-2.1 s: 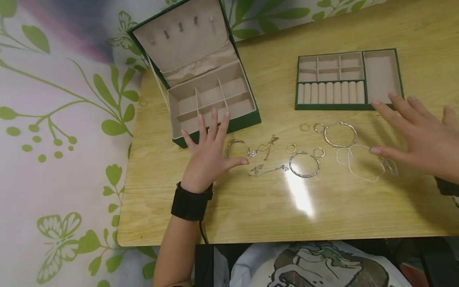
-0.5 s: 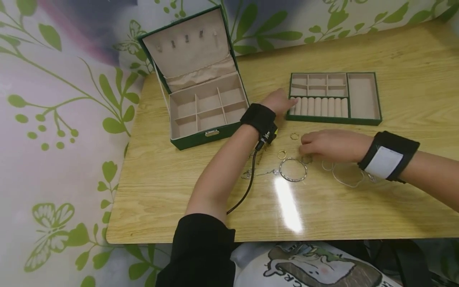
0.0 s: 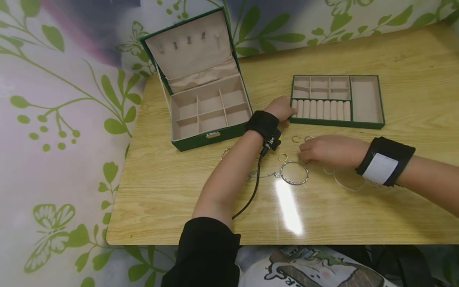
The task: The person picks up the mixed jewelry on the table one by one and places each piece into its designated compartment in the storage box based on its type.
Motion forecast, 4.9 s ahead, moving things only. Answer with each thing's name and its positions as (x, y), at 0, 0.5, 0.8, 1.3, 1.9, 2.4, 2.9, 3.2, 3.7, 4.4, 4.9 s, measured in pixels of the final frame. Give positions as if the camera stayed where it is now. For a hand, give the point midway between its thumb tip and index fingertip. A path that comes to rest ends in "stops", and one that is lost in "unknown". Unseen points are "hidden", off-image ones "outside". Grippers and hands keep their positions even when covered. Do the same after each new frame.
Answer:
silver ring: (309, 155) (310, 148) (310, 144) (313, 120) (297, 105) (297, 110) stops
left hand: (290, 115) (288, 106) stops
right hand: (303, 163) (302, 151) (307, 141) (307, 118) (294, 107) (292, 112) (298, 105) (308, 114) (303, 138) (301, 146) (302, 142)

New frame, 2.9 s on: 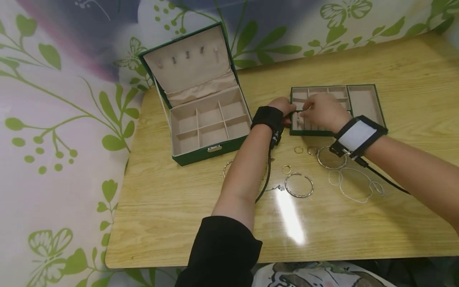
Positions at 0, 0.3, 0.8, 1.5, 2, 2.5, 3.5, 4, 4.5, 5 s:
silver ring: (312, 151) (312, 151) hidden hidden hidden (308, 133) (305, 116) stops
right hand: (299, 114) (309, 123) (305, 148) (303, 155) (305, 152) (305, 134) (304, 118) (303, 120) (302, 123) (301, 123)

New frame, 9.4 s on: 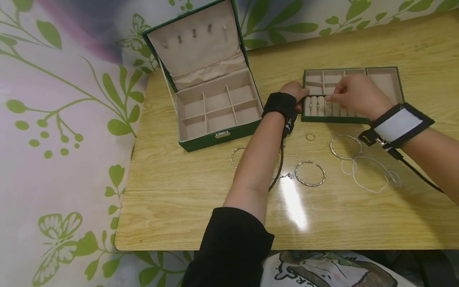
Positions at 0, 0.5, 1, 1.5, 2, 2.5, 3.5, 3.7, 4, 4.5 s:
thin gold ring: (311, 137) (311, 137) (311, 137) (311, 137) (311, 137) (311, 137) hidden hidden hidden (331, 116)
right hand: (326, 101) (322, 106) (321, 107) (320, 109) (320, 111) (305, 128) (304, 135) (307, 129) (310, 126) (326, 114)

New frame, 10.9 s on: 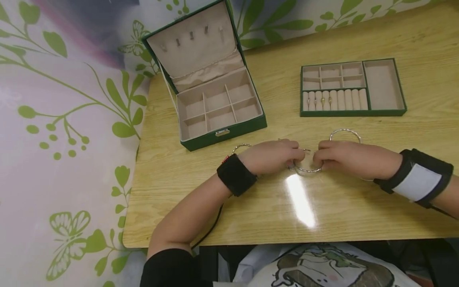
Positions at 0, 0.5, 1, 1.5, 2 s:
twisted silver open bangle: (307, 161) (305, 145) (298, 132) (289, 118) hidden
left hand: (291, 163) (289, 148) (279, 133) (270, 122) unknown
right hand: (314, 169) (316, 148) (311, 133) (304, 114) unknown

